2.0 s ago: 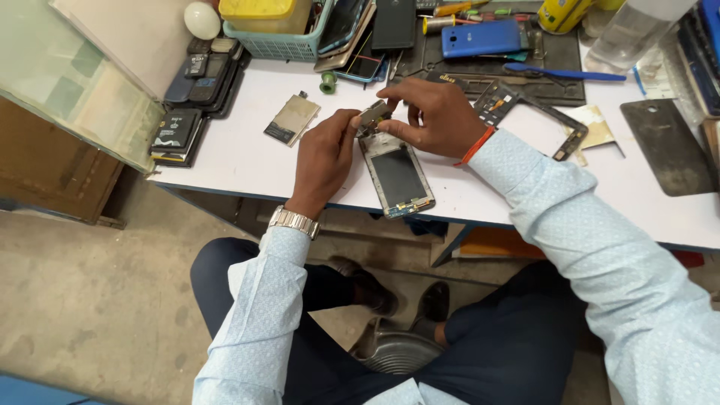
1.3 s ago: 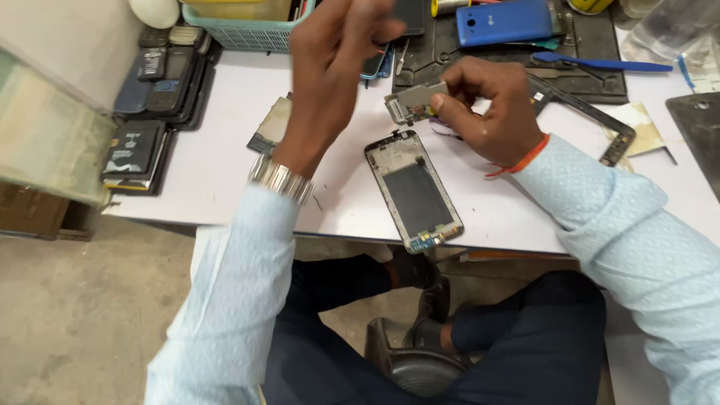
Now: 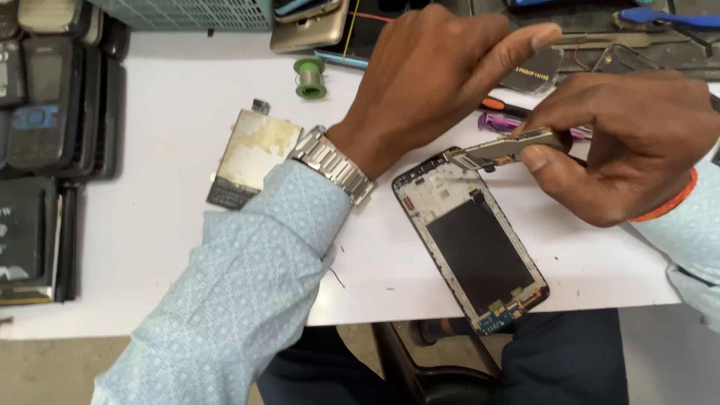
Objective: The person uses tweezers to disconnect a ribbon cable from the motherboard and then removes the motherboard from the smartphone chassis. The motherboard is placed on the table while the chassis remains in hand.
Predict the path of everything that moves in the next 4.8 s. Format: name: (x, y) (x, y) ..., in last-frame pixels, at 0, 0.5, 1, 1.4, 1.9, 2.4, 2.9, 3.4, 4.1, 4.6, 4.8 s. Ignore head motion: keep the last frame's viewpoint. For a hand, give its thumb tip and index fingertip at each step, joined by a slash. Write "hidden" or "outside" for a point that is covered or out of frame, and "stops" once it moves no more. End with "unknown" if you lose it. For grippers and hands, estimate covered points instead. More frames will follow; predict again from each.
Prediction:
phone motherboard with metal shield: (506, 150) (501, 127) (517, 92) (522, 91) (505, 39) (514, 38) (525, 36) (530, 38) (547, 22) (552, 24) (558, 33)
left hand: (542, 49)/(489, 74) (540, 43)/(473, 69) outside/(486, 67) (563, 49)/(473, 95) outside/(457, 60) outside/(481, 56) outside/(496, 43) outside/(497, 32) outside/(519, 28) outside outside/(540, 43)
right hand: (528, 142)/(536, 122) (524, 125)/(538, 108) (548, 84)/(551, 78) (546, 59)/(548, 55) (494, 135)/(493, 127) (498, 163)/(481, 141) (488, 198)/(476, 164) (488, 195)/(477, 172) (489, 217)/(447, 207) (486, 216)/(454, 202) (492, 262)/(454, 232)

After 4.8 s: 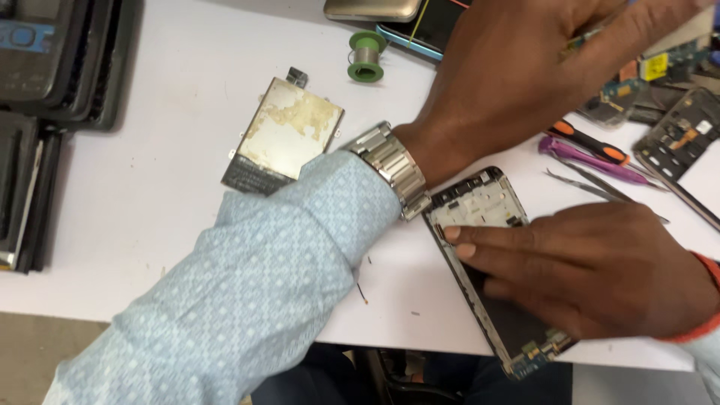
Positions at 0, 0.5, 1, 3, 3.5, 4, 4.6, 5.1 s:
phone motherboard with metal shield: (641, 62) (636, 79) (615, 107) hidden (592, 55) (590, 57) (588, 60) hidden
opened smartphone chassis: (499, 270) (487, 273) (484, 275) (481, 253) (480, 253) (478, 254) (481, 260) (482, 261)
left hand: (690, 15)/(609, 69) (685, 36)/(581, 86) (646, 52)/(612, 64) unknown
right hand: (505, 289)/(473, 252) (455, 350)/(450, 258) (457, 347)/(430, 278) (512, 174)/(508, 161) (479, 268)/(478, 166) (465, 254)/(469, 167) (466, 247)/(478, 170) (473, 230)/(501, 172)

